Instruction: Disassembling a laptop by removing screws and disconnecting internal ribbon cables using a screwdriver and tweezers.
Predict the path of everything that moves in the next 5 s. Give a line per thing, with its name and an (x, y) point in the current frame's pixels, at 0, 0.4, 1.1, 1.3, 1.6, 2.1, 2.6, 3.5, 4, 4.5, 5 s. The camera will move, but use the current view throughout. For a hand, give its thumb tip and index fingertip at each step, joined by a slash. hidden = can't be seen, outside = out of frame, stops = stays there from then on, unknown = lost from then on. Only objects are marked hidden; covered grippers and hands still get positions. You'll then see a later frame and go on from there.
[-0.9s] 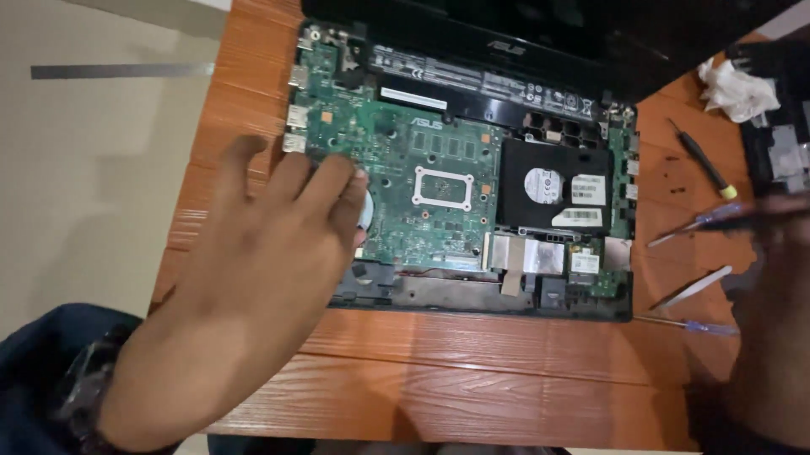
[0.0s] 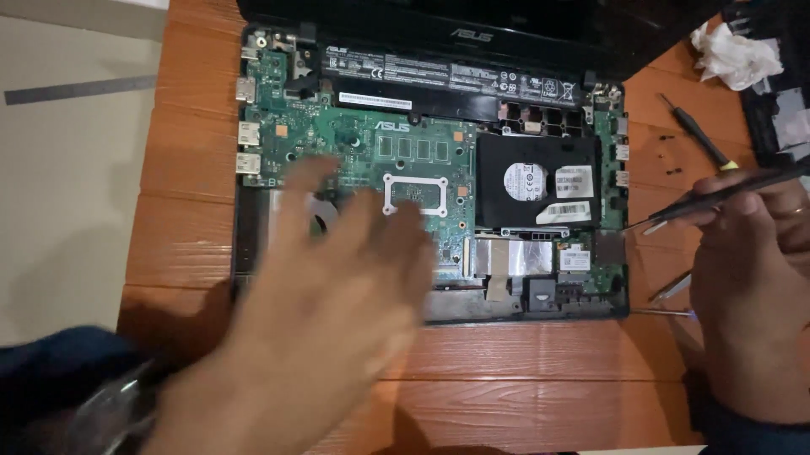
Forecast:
black precision screwdriver with blue cap: (721, 197) (721, 208) (705, 224) (708, 226) (707, 225) (703, 224) (705, 226) (710, 224) hidden hidden hidden
opened black ASUS laptop: (433, 152) (433, 152) (433, 152) (433, 152) (433, 152) (433, 152) (433, 152) (433, 152) (433, 152) (433, 152) (443, 168)
left hand: (372, 288)/(386, 272) (440, 270)/(442, 258) (389, 211)/(390, 230) (388, 216)/(391, 234) (385, 213)/(387, 238) (439, 254)/(438, 269) (432, 246)/(433, 278) (432, 248)/(441, 257) (456, 253)/(471, 241) (445, 276)/(455, 270) (477, 337)/(485, 246)
right hand: (746, 198)/(736, 185) (747, 208)/(732, 197) (737, 229)/(741, 215) (745, 217)/(738, 216) (757, 223)/(734, 207) (755, 222)/(742, 219) (754, 218)/(738, 214) (752, 222)/(748, 205) unknown

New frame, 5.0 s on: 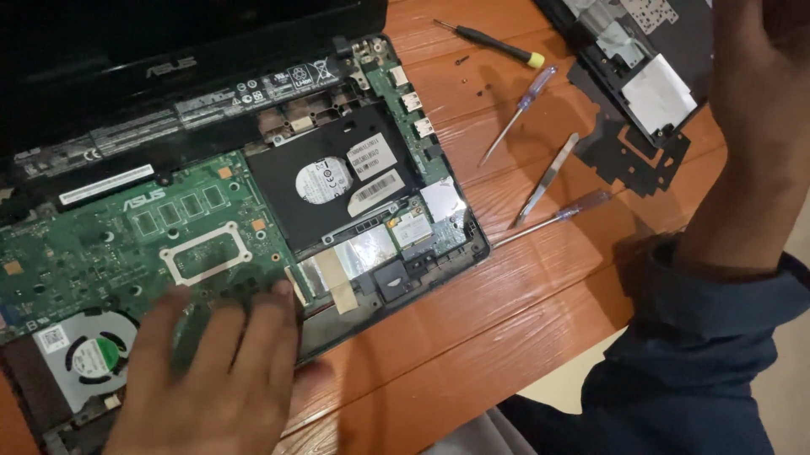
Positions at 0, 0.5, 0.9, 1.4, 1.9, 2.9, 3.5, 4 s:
black precision screwdriver with blue cap: hidden hidden hidden (572, 73) (591, 77) (304, 281) (300, 339) (309, 332)
opened black ASUS laptop: (202, 212) (211, 194) (218, 207) (230, 206) (240, 218) (81, 373) stops
left hand: (321, 364)/(279, 275) (287, 363)/(262, 284) (261, 350)/(247, 279) (278, 358)/(265, 288) (324, 351)/(300, 290) outside (128, 377)/(146, 379) (171, 374)/(171, 386)
right hand: outside (659, 29)/(657, 36) (620, 44)/(623, 59) (555, 87)/(554, 66) (567, 87)/(570, 63) (306, 303)/(272, 260) (326, 339)/(295, 328) (330, 334)/(299, 320)

